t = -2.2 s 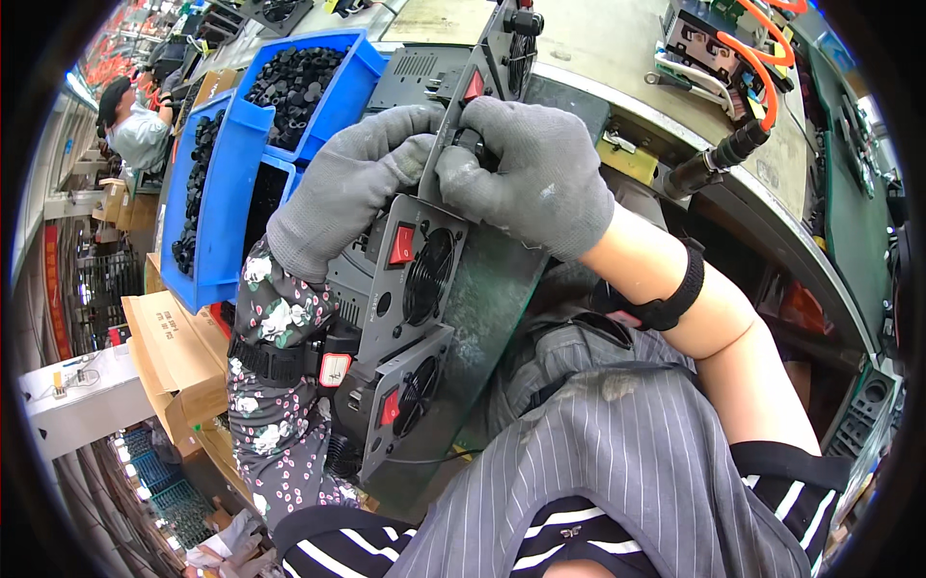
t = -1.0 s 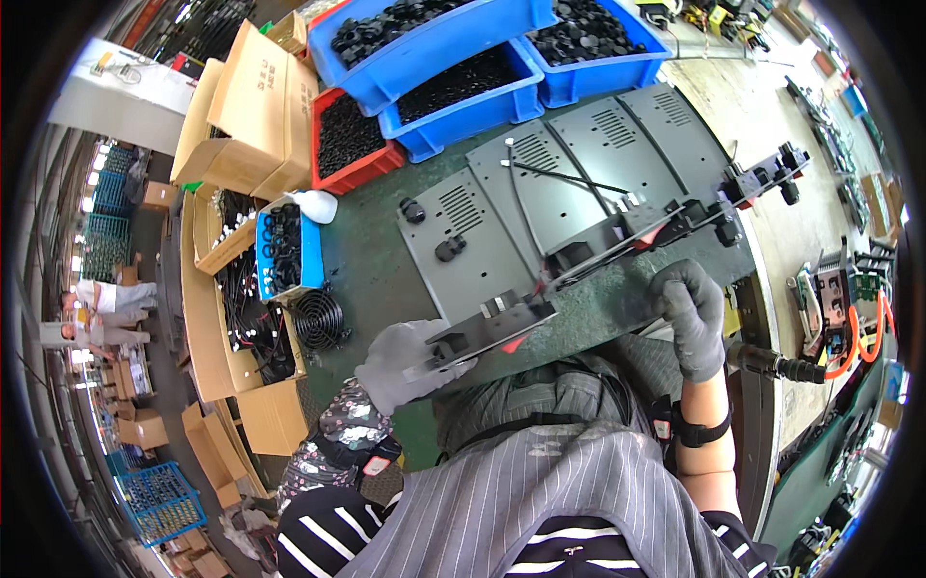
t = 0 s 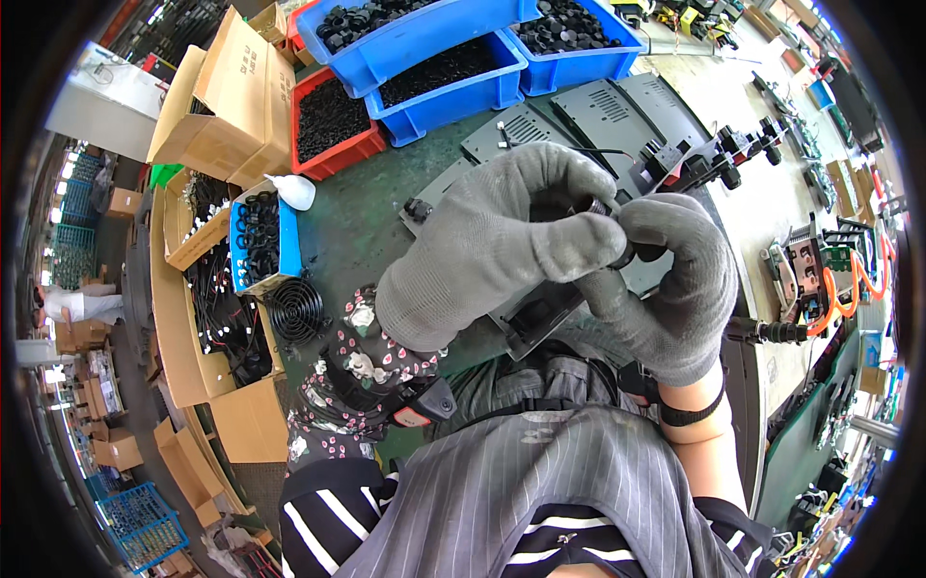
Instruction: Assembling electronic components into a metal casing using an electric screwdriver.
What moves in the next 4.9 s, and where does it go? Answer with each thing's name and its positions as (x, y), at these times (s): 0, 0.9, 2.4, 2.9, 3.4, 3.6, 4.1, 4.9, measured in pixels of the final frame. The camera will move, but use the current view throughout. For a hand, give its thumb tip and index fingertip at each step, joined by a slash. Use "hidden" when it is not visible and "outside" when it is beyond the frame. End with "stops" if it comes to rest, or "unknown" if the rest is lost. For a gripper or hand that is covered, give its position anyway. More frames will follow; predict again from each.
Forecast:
grey metal casing with fan and black cable: (543, 142) (543, 142) (542, 114) (539, 123) (543, 121) (539, 116) (598, 221) (609, 224)
black plastic cable gland: (611, 236) hidden (656, 211) (659, 210) (665, 214) (645, 215) (645, 221) (649, 222)
left hand: (615, 234)/(603, 193) (416, 316)/(416, 302) (625, 206)/(626, 185) (637, 203)/(643, 186) (626, 209)/(645, 188) (623, 207)/(642, 187) (647, 156)/(647, 179) (622, 191)/(638, 181)
right hand: (584, 269)/(620, 219) (662, 195)/(665, 190) (630, 224)/(653, 197) (635, 219)/(660, 204) (648, 207)/(658, 210) (646, 205)/(652, 222) (655, 206)/(652, 215) (659, 205)/(647, 220)

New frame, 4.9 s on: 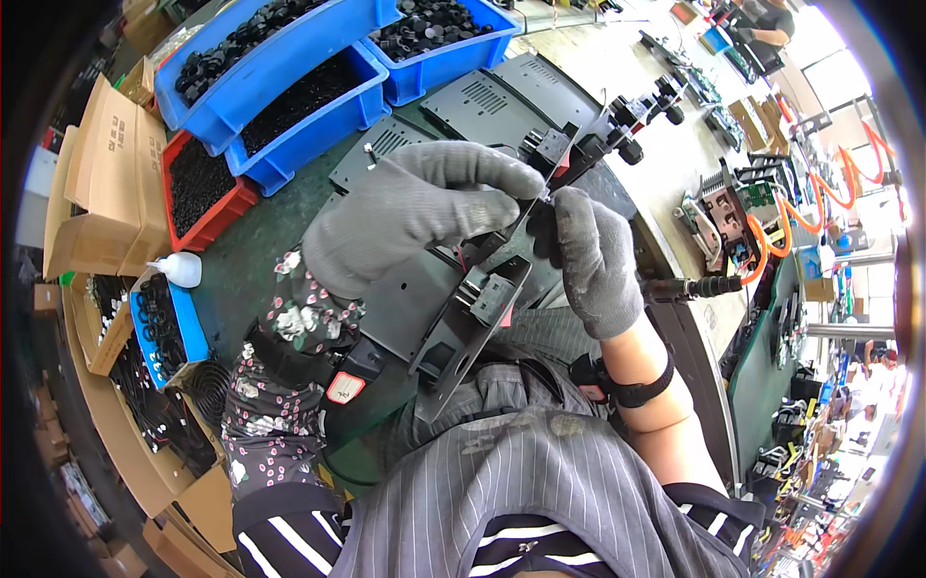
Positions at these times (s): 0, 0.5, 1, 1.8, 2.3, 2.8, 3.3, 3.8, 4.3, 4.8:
grey metal casing with fan and red switch: (431, 311) (431, 311) (431, 311) (431, 311) (431, 311) (431, 311) (431, 311) (431, 311) (361, 281) (363, 278)
grey metal casing with fan and black cable: (499, 238) (493, 210) (491, 189) (493, 184) (487, 178) (439, 176) stops
black plastic cable gland: (544, 228) (547, 210) stops
black plastic cable gland: (306, 261) (306, 261) (306, 261) (306, 261) (306, 261) (306, 261) (420, 294) (537, 326) (470, 313) (461, 321)
left hand: (508, 199)/(525, 181) (496, 184)/(510, 171) (510, 188)/(516, 176) (508, 187)/(514, 174) (505, 187)/(508, 174) (336, 203)/(324, 169) (364, 268)/(350, 186) (408, 374)/(412, 297) (377, 347)/(364, 337) (385, 346)/(375, 332)
right hand: (553, 204)/(543, 218) (538, 207)/(546, 214) (517, 215)/(549, 197) (508, 215)/(535, 206) (499, 203)/(515, 208) (554, 215)/(536, 232) (565, 290)/(571, 235) (532, 393)/(567, 369) (498, 345)/(504, 321) (452, 349)/(468, 328)

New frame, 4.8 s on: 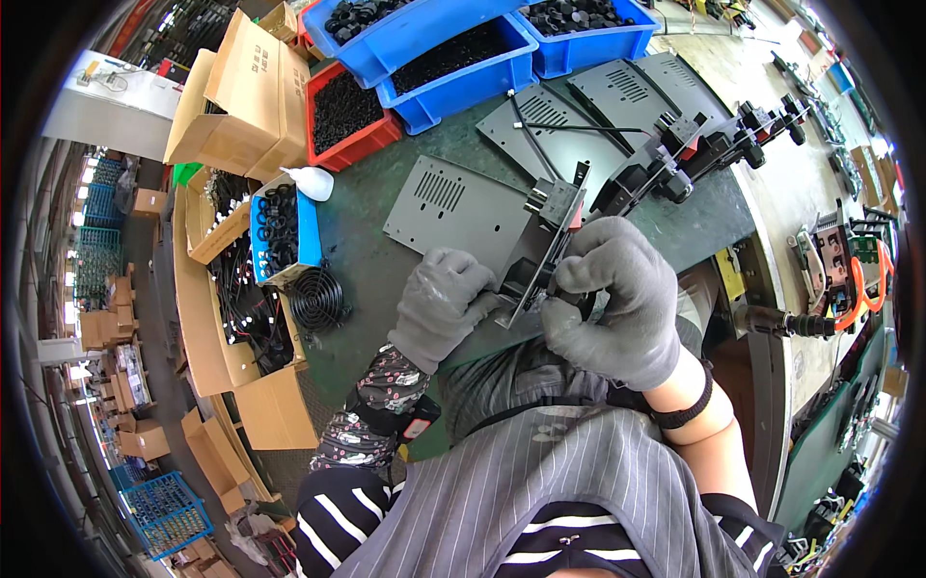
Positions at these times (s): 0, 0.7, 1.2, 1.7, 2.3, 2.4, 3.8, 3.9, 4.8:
grey metal casing with fan and red switch: (489, 228) (494, 232) (491, 233) (492, 237) (464, 198) (455, 198) (466, 198) (467, 196) (495, 206)
black plastic cable gland: (572, 293) (612, 252) (610, 260) (603, 266) (606, 279) (609, 279) (594, 279) (596, 278) (602, 275)
left hand: (494, 296)/(488, 280) (434, 289)/(429, 271) (274, 234)/(265, 227) (251, 218)/(259, 220) (523, 242)/(531, 225) (523, 237)/(533, 217) (536, 277)/(560, 230) (536, 279)/(560, 232) (497, 261)/(531, 235)
right hand: (561, 298)/(582, 276) (574, 273)/(590, 249) (574, 280)/(589, 251) (571, 290)/(585, 248) (558, 291)/(579, 244) (558, 290)/(580, 244) (549, 284)/(589, 254) (550, 289)/(587, 261) (556, 299)/(582, 262)

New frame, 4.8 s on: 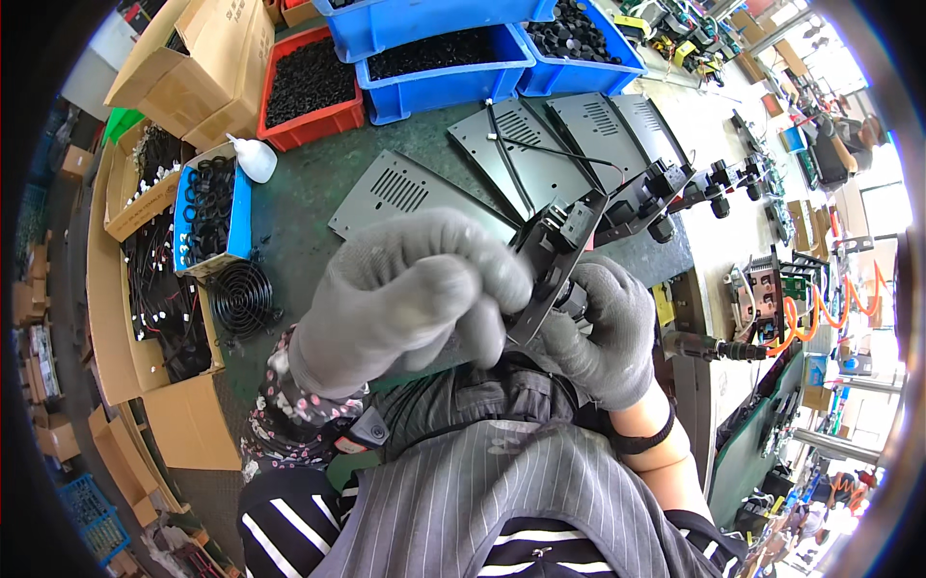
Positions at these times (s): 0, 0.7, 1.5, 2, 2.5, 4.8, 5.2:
grey metal casing with fan and red switch: (470, 217) (499, 222) (519, 232) (519, 235) (489, 250) stops
white glue squeeze bottle: (255, 159) (255, 159) (255, 159) (255, 159) (255, 159) (439, 297) (513, 155)
left hand: (529, 284)/(543, 257) (531, 287)/(535, 255) (512, 285)/(512, 238) (516, 288)/(512, 240) (407, 262)/(389, 220) (401, 314)/(430, 276) (513, 160)/(505, 154)
right hand: (533, 321)/(559, 286) (528, 329)/(571, 275) (514, 304)/(550, 288) (492, 302)/(527, 287) (563, 308)/(565, 289) (645, 255)/(638, 231) (637, 256)/(633, 252)

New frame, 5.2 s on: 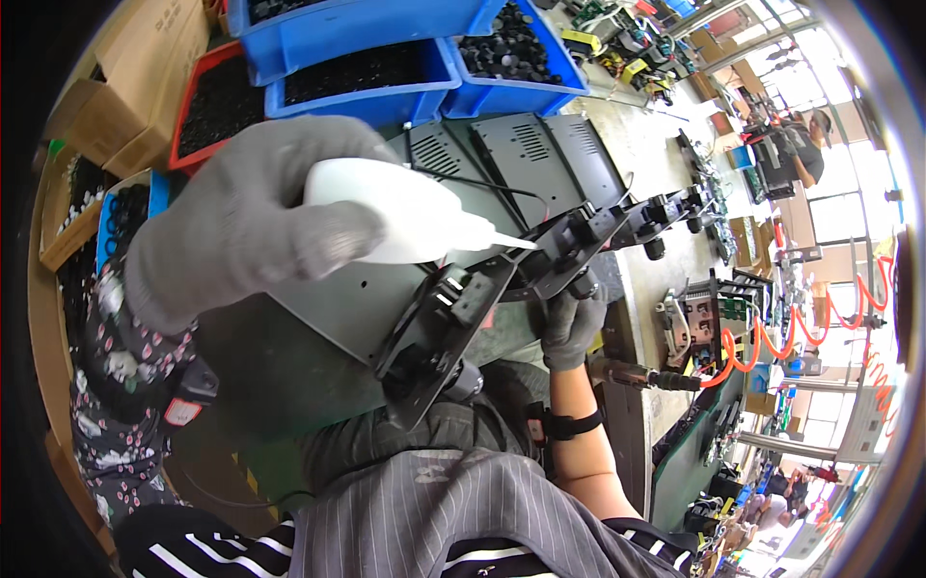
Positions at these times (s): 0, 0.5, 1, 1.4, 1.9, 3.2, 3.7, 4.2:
white glue squeeze bottle: (405, 212) (512, 214) (495, 208) (588, 162) (637, 193) hidden (699, 190) (447, 20)
left hand: (390, 238)/(400, 207) (485, 225)/(497, 196) (493, 209)/(504, 190) (589, 165)/(585, 157) (619, 186)/(604, 162) (689, 195)/(673, 168) (682, 188)/(682, 157) (471, 35)/(474, 31)
right hand: (562, 290)/(558, 282) (566, 296)/(557, 288) (561, 295)/(552, 290) (558, 296)/(550, 293) stops

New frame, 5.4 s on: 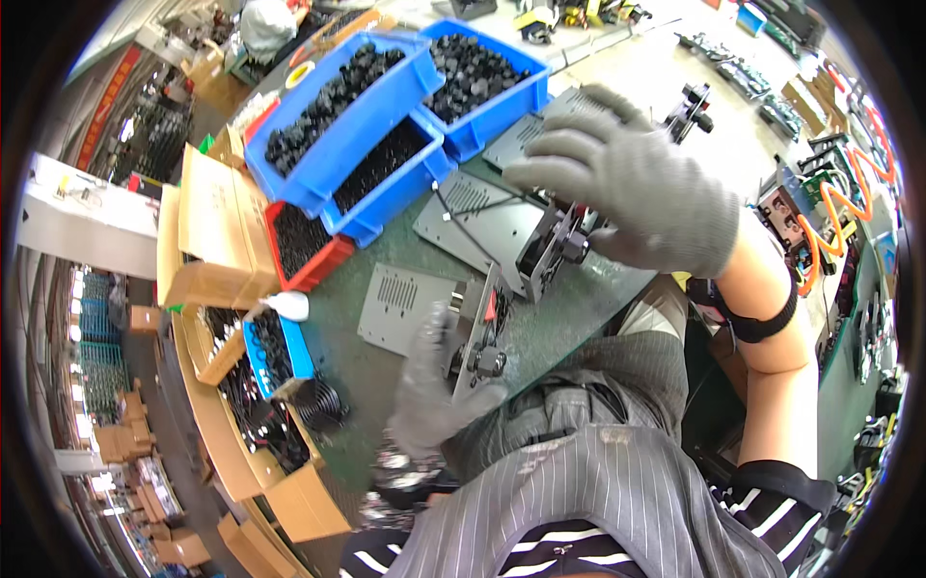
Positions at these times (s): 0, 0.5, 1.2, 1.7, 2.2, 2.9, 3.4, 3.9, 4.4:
grey metal casing with fan and red switch: (427, 318) (446, 360) (453, 381) (434, 446) (437, 468) outside outside outside outside
grey metal casing with fan and black cable: (499, 231) (478, 228) (510, 252) (429, 353) (426, 326) outside outside outside outside
black plastic cable gland: (489, 361) (450, 464) (446, 477) (443, 480) (444, 510) hidden hidden hidden hidden
left hand: (499, 387)/(461, 330) (472, 436)/(470, 397) (474, 442)/(466, 400) (420, 414)/(444, 369) (466, 422)/(452, 357) outside (584, 257)/(597, 242) (595, 259)/(613, 246) (598, 262)/(615, 251)
right hand: (599, 220)/(519, 170) (541, 274)/(463, 249) (521, 225)/(447, 167) (452, 429)/(424, 338) (508, 422)/(468, 379) unknown

